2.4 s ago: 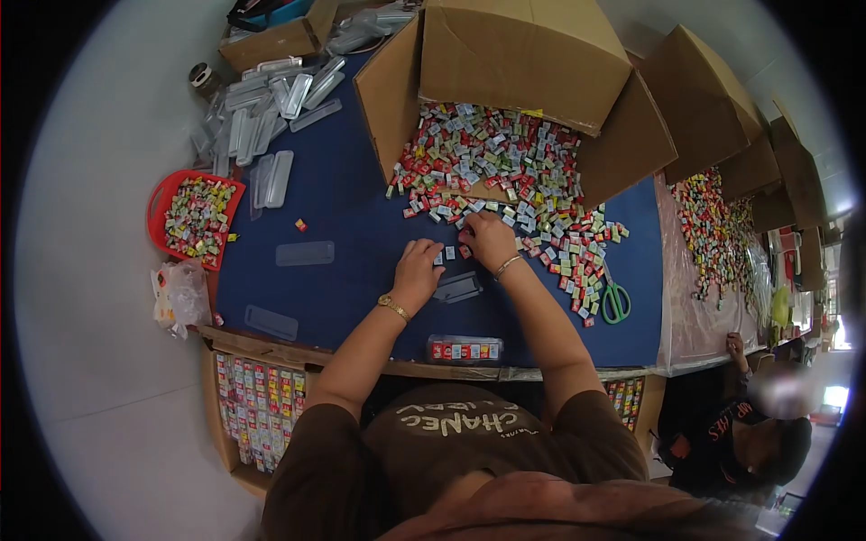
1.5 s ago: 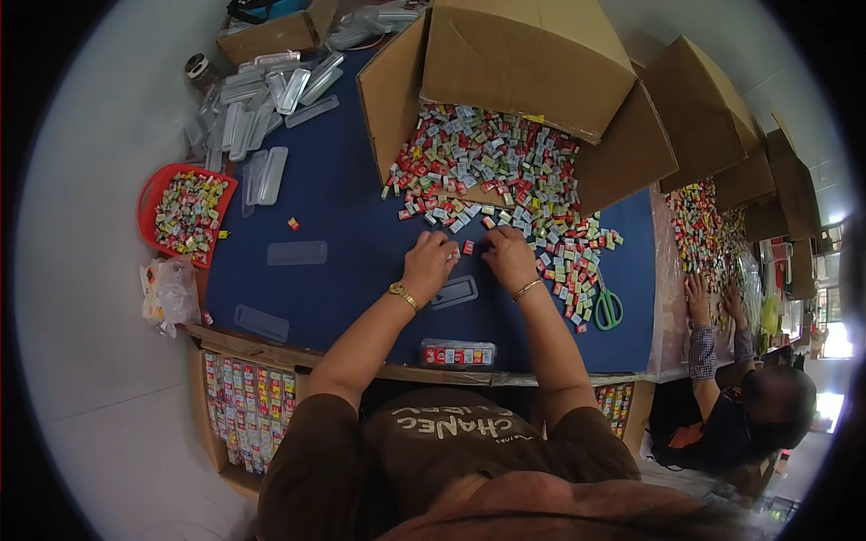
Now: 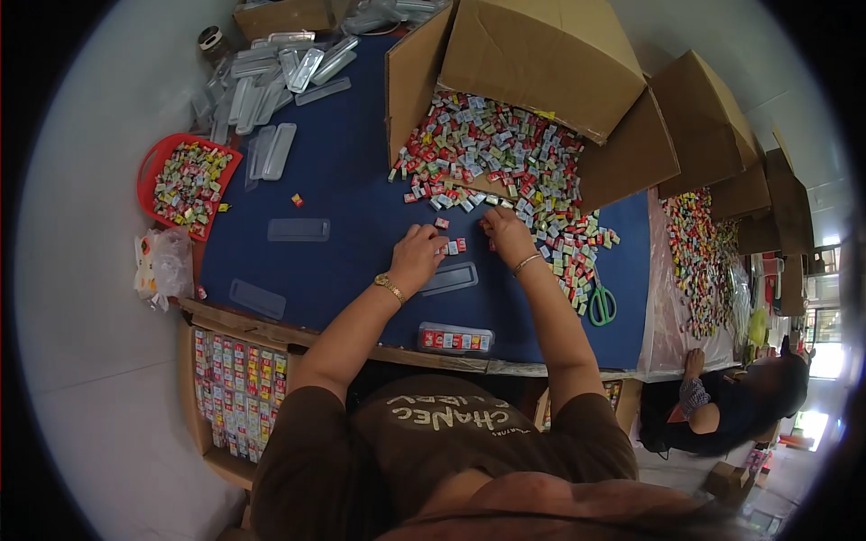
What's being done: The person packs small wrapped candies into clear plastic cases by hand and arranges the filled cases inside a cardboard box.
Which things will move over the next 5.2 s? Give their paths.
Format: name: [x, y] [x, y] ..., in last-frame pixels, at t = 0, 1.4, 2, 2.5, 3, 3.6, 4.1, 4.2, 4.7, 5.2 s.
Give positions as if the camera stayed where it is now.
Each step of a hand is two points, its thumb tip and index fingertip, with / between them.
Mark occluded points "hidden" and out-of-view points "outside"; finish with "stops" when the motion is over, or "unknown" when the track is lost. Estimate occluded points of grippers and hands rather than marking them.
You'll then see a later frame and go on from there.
clear plastic case: [448, 279] [448, 279] [448, 279] [448, 279] [448, 279] [443, 302] [456, 340] stops
clear plastic case: [298, 230] [298, 230] [298, 230] [298, 230] [298, 230] [298, 230] [298, 230] [300, 230] [384, 247] [432, 294]
row of small wrapped candies: [452, 246] [446, 249] [446, 250] [450, 249] [442, 280] [443, 300] [456, 342] stops
left hand: [439, 257]/[445, 240] [440, 260]/[445, 237] [422, 262]/[430, 242] [431, 260]/[438, 241] [420, 295]/[424, 278] [420, 316]/[424, 287] [366, 285]/[362, 262] [308, 239]/[306, 222] [376, 257]/[382, 240] [426, 234]/[428, 223]
right hand: [487, 233]/[487, 221] [514, 246]/[514, 232] [486, 257]/[485, 242] [471, 251]/[465, 237] [469, 279]/[466, 269] [479, 308]/[479, 296] [500, 328]/[505, 316] [502, 310]/[508, 300] [468, 218]/[472, 208] [465, 227]/[467, 215]

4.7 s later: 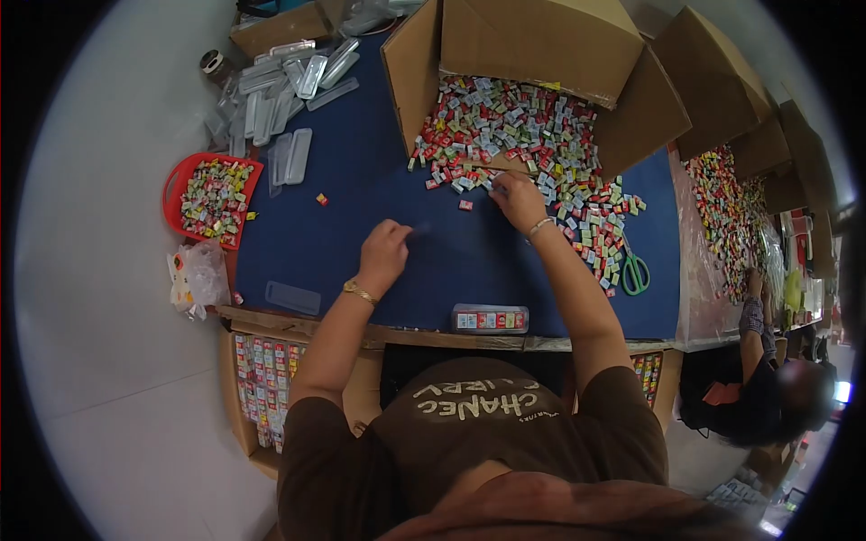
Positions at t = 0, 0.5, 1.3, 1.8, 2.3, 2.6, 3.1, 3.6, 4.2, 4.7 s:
clear plastic case: [409, 233] [460, 272] stops
left hand: [403, 245]/[408, 228] [450, 217]/[451, 206] [436, 246]/[437, 229] [443, 233]/[442, 211] [432, 240]/[431, 224] [444, 243]/[440, 219] [451, 244]/[453, 222] [427, 248]/[430, 226] [435, 251]/[437, 223] [443, 252]/[447, 228]
right hand: [490, 197]/[493, 188] [489, 206]/[489, 195] [467, 218]/[456, 206] [472, 219]/[464, 207] [485, 220]/[475, 209] [476, 229]/[469, 216] [485, 245]/[486, 224] [455, 235]/[452, 222] [473, 241]/[464, 220] [484, 211]/[474, 196]

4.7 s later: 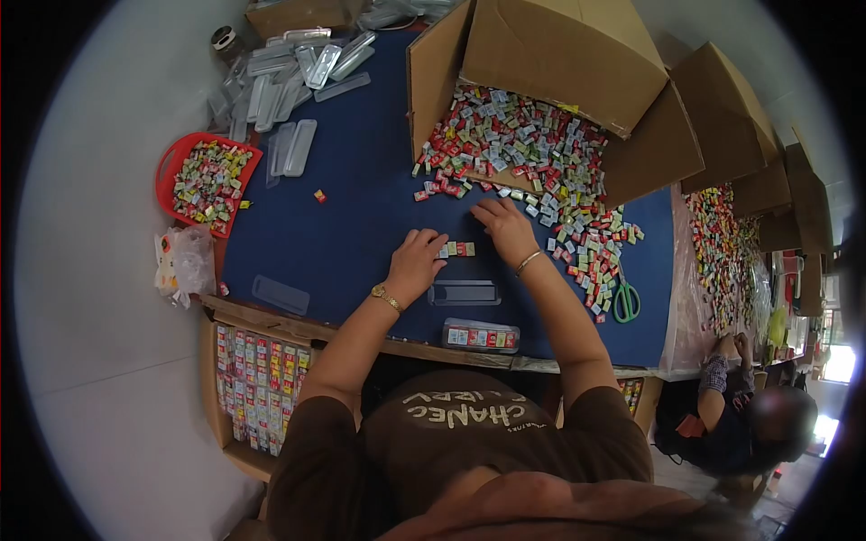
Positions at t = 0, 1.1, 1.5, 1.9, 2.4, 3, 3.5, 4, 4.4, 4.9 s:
clear plastic case: [464, 292] [464, 292] [464, 292] [464, 292] [465, 291] [481, 336] stops
clear plastic case: [280, 295] [280, 295] [280, 295] [280, 295] [280, 295] [280, 295] [300, 277] [462, 290] stops
row of small wrapped candies: [456, 249] [455, 250] [456, 250] [467, 293] [465, 291] [481, 336] stops
left hand: [440, 263]/[446, 240] [435, 263]/[437, 242] [438, 261]/[444, 243] [448, 303]/[453, 288] [439, 299]/[445, 275] [450, 352]/[456, 323] [286, 295]/[287, 274] [444, 239]/[444, 215] [429, 244]/[437, 216] [418, 255]/[420, 235]
right hand: [485, 226]/[477, 211] [495, 227]/[494, 218] [475, 254]/[469, 244] [493, 298]/[487, 285] [490, 302]/[484, 281] [515, 352]/[513, 332] [520, 294]/[525, 284] [487, 230]/[486, 212] [475, 242]/[461, 218] [480, 253]/[479, 238]

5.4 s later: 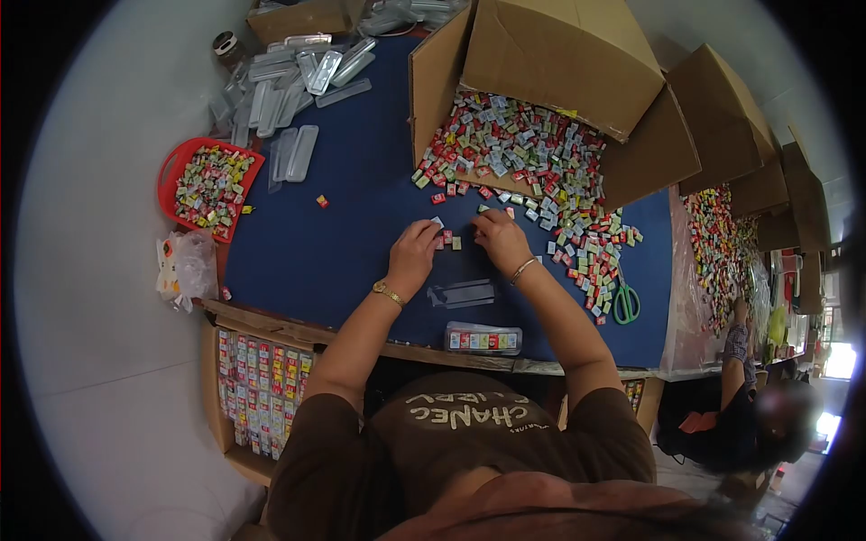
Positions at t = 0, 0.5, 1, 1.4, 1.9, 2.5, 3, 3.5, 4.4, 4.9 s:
row of small wrapped candies: [448, 241] [448, 241] [453, 241] [453, 241] [433, 239] [453, 248] [455, 248] [456, 264] [468, 293] [468, 289]
left hand: [438, 244]/[439, 225] [429, 252]/[424, 241] [436, 259]/[437, 232] [438, 252]/[437, 239] [419, 251]/[418, 234] [442, 261]/[450, 239] [432, 265]/[438, 241] [440, 274]/[445, 257] [412, 288]/[415, 264] [396, 277]/[396, 255]
right hand: [479, 238]/[475, 224] [470, 243]/[471, 231] [476, 219]/[476, 204] [477, 214]/[475, 203] [445, 244]/[450, 226] [467, 255]/[459, 234] [499, 241]/[495, 224] [477, 267]/[469, 252] [489, 290]/[485, 274] [493, 285]/[485, 267]

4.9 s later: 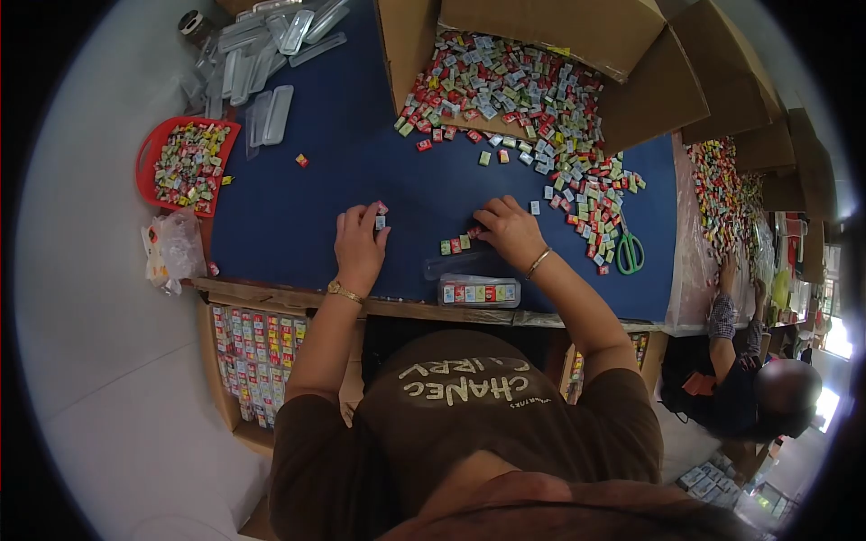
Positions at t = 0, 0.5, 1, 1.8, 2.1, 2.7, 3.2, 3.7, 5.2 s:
clear plastic case: [457, 264] [458, 254] [463, 246] [466, 257] stops
left hand: [383, 231]/[381, 207] [436, 266]/[430, 244] [428, 236]/[427, 224] [454, 241]/[456, 223] [445, 238]/[447, 218] [382, 232]/[377, 207] [429, 235]/[425, 219] [417, 237]/[415, 219] [432, 266]/[437, 246]
right hand: [487, 234]/[478, 215] [491, 253]/[489, 232] [500, 227]/[499, 215] [473, 228]/[471, 217] [497, 222]/[491, 207] [485, 224]/[478, 209] [484, 228]/[477, 209] [483, 232]/[472, 215] [490, 252]/[489, 241]

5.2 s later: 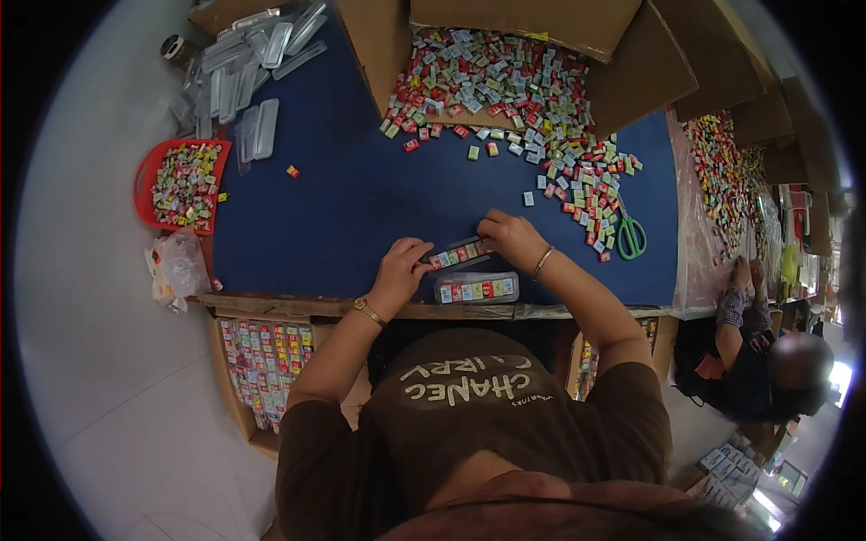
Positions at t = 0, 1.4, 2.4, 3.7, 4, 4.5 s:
stack of filled clear candy cases: [476, 288] [480, 290] hidden [296, 432] [304, 426] [303, 426]
clear plastic case: [457, 256] [480, 287] hidden hidden hidden hidden
row of small wrapped candies: [457, 254] [480, 283] hidden hidden hidden hidden
left hand: [429, 266]/[432, 245] [448, 305]/[455, 261] [473, 279]/[475, 268] [305, 451]/[293, 444] [313, 445]/[300, 437] [315, 444]/[302, 437]
right hand: [486, 247]/[484, 236] [505, 304]/[500, 255] [483, 286]/[487, 265] [366, 354]/[339, 350] [374, 342]/[352, 339] [370, 346]/[352, 346]

